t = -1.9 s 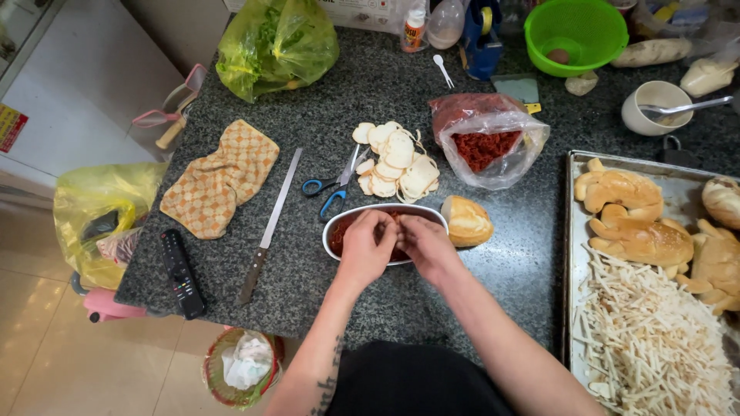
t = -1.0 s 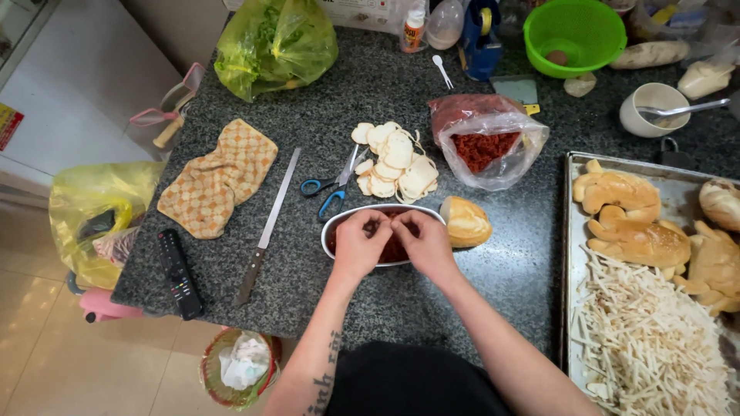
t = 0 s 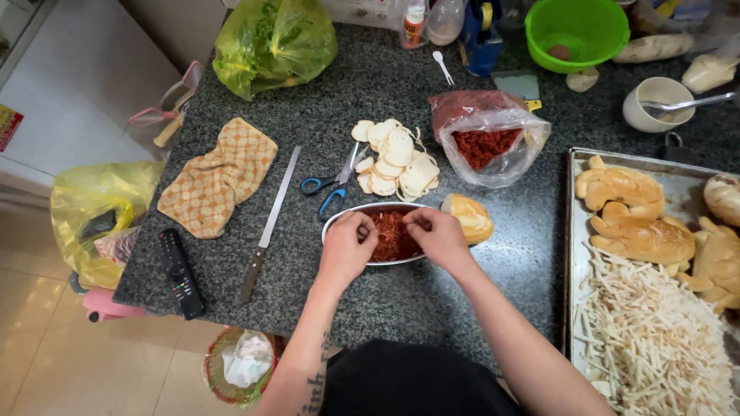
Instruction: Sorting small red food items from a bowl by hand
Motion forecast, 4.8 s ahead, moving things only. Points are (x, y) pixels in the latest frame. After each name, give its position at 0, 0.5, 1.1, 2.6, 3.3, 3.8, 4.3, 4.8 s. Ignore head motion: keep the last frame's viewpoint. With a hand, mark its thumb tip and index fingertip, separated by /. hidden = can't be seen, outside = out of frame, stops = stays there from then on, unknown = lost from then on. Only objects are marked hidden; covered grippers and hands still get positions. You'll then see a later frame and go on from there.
clump of red shredded food: (390, 233) (392, 244) (392, 244) (393, 220) (395, 219) stops
left hand: (375, 232)/(374, 231) (364, 245)/(367, 234) (369, 249)/(366, 245) (378, 211)/(382, 210) (392, 217)/(395, 213) (385, 218)/(387, 214) (389, 217)/(389, 214) (391, 224)/(392, 221)
right hand: (408, 228)/(405, 220) (399, 233)/(390, 224) (438, 168)/(442, 152) (399, 214)/(394, 210) (393, 222)/(389, 216) (391, 218)/(389, 216) (393, 219)/(391, 220) (395, 224)/(396, 222)

